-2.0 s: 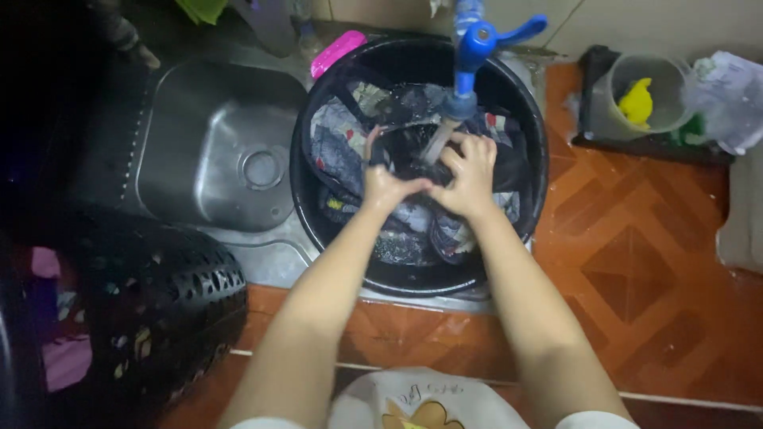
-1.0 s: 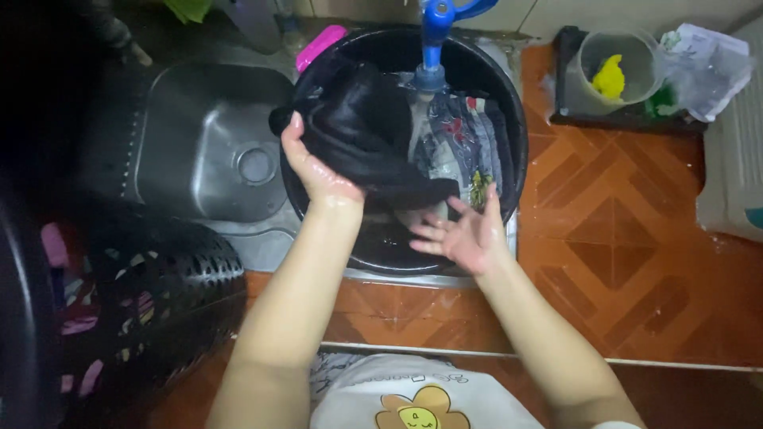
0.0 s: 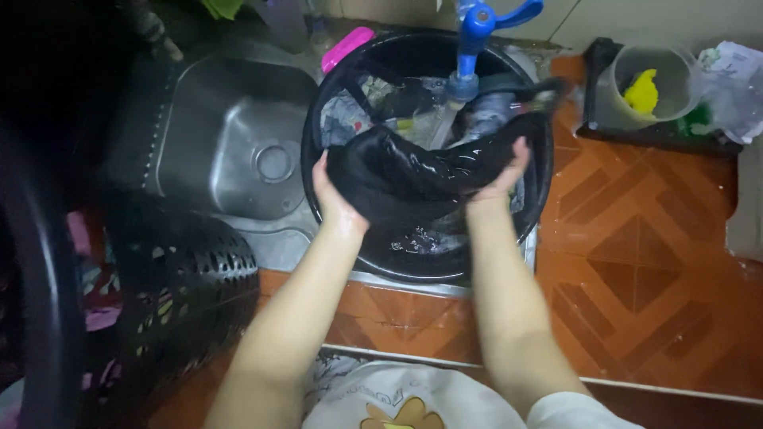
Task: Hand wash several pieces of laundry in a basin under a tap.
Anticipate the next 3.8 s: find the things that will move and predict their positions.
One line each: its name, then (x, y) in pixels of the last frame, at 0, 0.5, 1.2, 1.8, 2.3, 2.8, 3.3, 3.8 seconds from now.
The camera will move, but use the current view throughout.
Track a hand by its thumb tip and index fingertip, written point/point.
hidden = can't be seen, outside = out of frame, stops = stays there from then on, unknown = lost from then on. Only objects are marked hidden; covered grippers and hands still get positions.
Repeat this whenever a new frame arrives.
black cloth with red leaf print panel: (423, 169) (475, 183) (406, 122) (391, 156) (431, 168) (436, 173) (415, 146) (371, 140)
left hand: (326, 147)/(360, 133) (423, 82)/(437, 88) (327, 79)/(348, 66) (310, 123)/(352, 105) (359, 129)/(376, 133) (421, 138)/(404, 151) (331, 98)/(356, 91) (301, 133)/(352, 106)
right hand: (527, 139)/(493, 117) (513, 208)/(504, 197) (497, 191)/(492, 188) (504, 172)/(444, 197) (475, 148)/(503, 106) (445, 148)/(456, 128) (517, 166)/(532, 153) (475, 178)/(424, 184)

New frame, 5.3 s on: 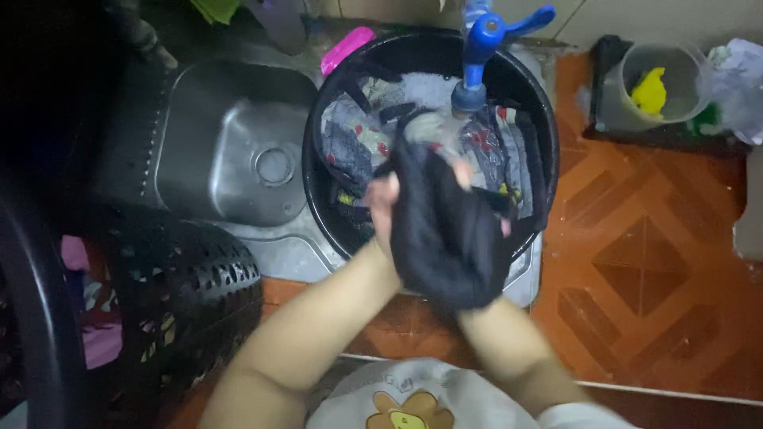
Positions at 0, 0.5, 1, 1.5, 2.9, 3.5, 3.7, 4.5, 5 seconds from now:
black cloth with red leaf print panel: (444, 226) (367, 210) (404, 172) (591, 148) (491, 182) (476, 147) (474, 152) (698, 229) (672, 235)
gray patterned quilted mat with black backing: (399, 131) (399, 131) (399, 131) (399, 131) (399, 131) (399, 131) (399, 131) (399, 131) (490, 159)
left hand: (378, 183)/(437, 196) (317, 144)/(374, 135) (296, 135)/(336, 119) (432, 105)/(482, 104) (415, 89)/(435, 85) (439, 106)/(446, 107) (444, 108)/(454, 114) (624, 217)/(619, 221) (432, 195)/(426, 130)
right hand: (437, 191)/(422, 197) (437, 137)/(419, 131) (508, 115)/(487, 92) (719, 114)/(711, 78) (544, 248)/(543, 220) (445, 214)/(453, 206) (465, 230)/(460, 216) (662, 303)/(653, 291) (506, 236)/(504, 205)

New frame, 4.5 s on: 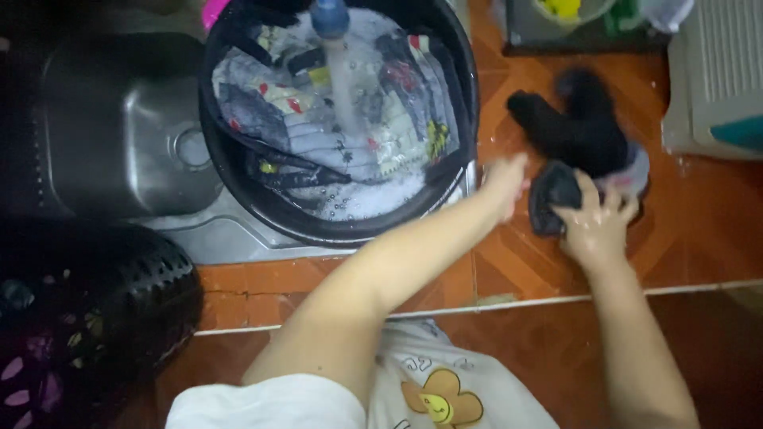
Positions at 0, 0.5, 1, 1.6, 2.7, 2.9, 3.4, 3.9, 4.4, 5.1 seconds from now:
black cloth with red leaf print panel: (587, 149) (562, 163) stops
gray patterned quilted mat with black backing: (343, 113) (339, 109) (342, 110) (354, 121) (355, 123) (351, 115) (359, 124) (355, 116) (345, 143) (344, 135)
left hand: (528, 151)/(527, 156) (338, 163)/(317, 95) (336, 140)/(311, 105) (340, 148)/(312, 91) (313, 112)/(297, 103) (309, 113)/(280, 82) (324, 117)/(299, 98) (323, 101)/(298, 73) (302, 186)/(299, 171) (330, 209)/(301, 160)
right hand: (569, 224)/(560, 215) (414, 190)/(405, 159) (356, 122)/(356, 108) (328, 95)/(335, 67) (320, 100)/(326, 73) (316, 90)/(321, 61) (362, 110)/(374, 85) (372, 90)/(384, 66) (407, 201)/(405, 156) (370, 201)/(356, 149)

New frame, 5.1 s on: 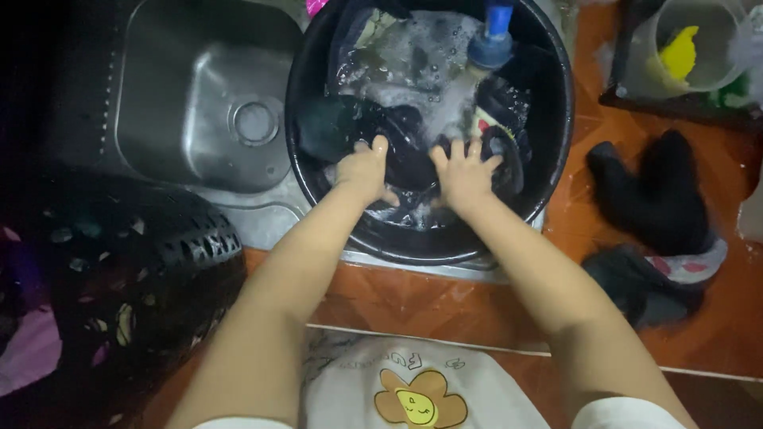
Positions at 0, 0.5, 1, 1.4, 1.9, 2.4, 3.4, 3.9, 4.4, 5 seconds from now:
gray patterned quilted mat with black backing: (417, 131) (424, 133) (416, 126) (422, 121) (437, 108) (430, 110) (402, 95) (403, 104) (408, 105) (409, 116)
left hand: (394, 207)/(376, 151) (392, 157)/(372, 99) (377, 199)/(366, 159) (378, 169)/(372, 151) (398, 108)/(373, 78) (415, 151)/(381, 97) (372, 117)/(323, 105) (370, 118)/(343, 118) (369, 107)/(351, 114) (375, 136)/(374, 105)
right hand: (436, 208)/(435, 152) (439, 199)/(436, 177) (436, 220)/(408, 179) (430, 200)/(409, 175) (472, 153)/(473, 119) (444, 167)/(448, 141) (408, 99)/(418, 91) (383, 111)/(391, 77) (373, 104)/(403, 80) (393, 144)/(408, 135)

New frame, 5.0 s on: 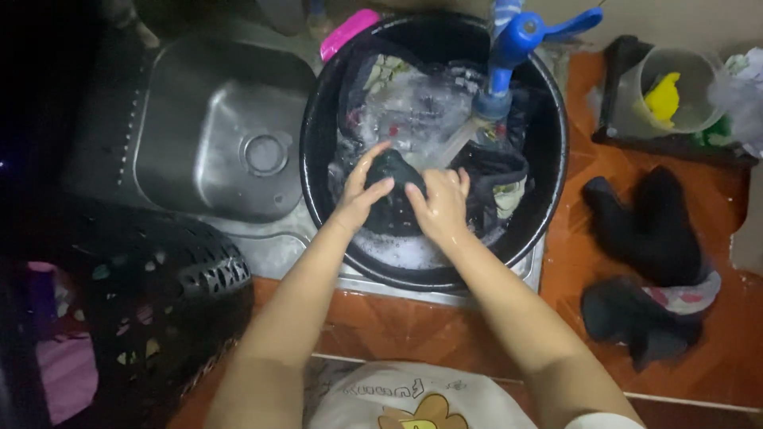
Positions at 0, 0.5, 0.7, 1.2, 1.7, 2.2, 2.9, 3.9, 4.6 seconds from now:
gray patterned quilted mat with black backing: (423, 161) (425, 152) (426, 142) (434, 162) (435, 151) (426, 142) (440, 160) (434, 156) (441, 152)
left hand: (391, 180)/(389, 150) (369, 134)/(365, 160) (363, 135)/(362, 147) (365, 167)/(361, 142) (415, 156)/(386, 139) (403, 147)/(386, 138) (409, 191)/(415, 135) (416, 126)/(417, 140) (431, 150)/(370, 114)
right hand: (408, 187)/(421, 178) (375, 144)/(398, 153) (385, 159)/(397, 145) (468, 164)/(477, 130) (423, 155)/(444, 126) (433, 138)/(450, 114) (470, 205)/(477, 167) (441, 185)/(454, 155) (473, 147)/(495, 117)

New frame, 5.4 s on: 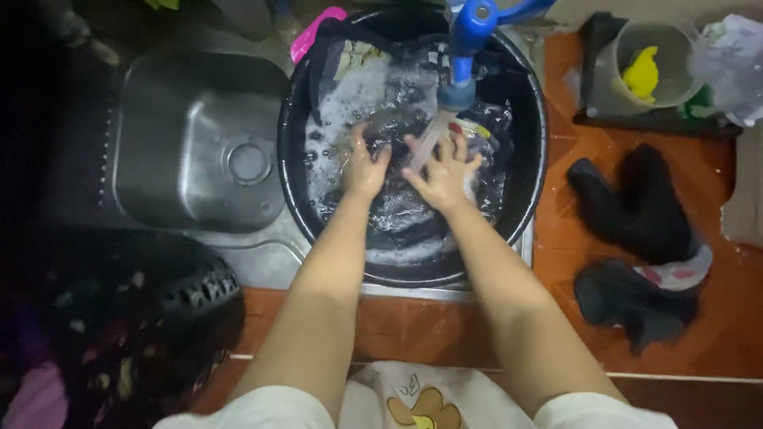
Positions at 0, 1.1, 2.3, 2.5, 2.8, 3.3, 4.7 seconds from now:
gray patterned quilted mat with black backing: (405, 143) (415, 156) (408, 152) (409, 151) (414, 151) (412, 148) (404, 151)
left hand: (391, 150)/(356, 120) (382, 174)/(368, 167) (430, 208)/(410, 170) (423, 195)/(409, 167) (398, 197)/(371, 186) (387, 173)/(419, 181) (374, 158)/(372, 165)
right hand: (407, 177)/(417, 141) (448, 192)/(474, 170) (411, 172)/(427, 150) (415, 174)/(427, 148) (435, 176)/(475, 169) (424, 188)/(457, 161) (401, 170)/(426, 152)

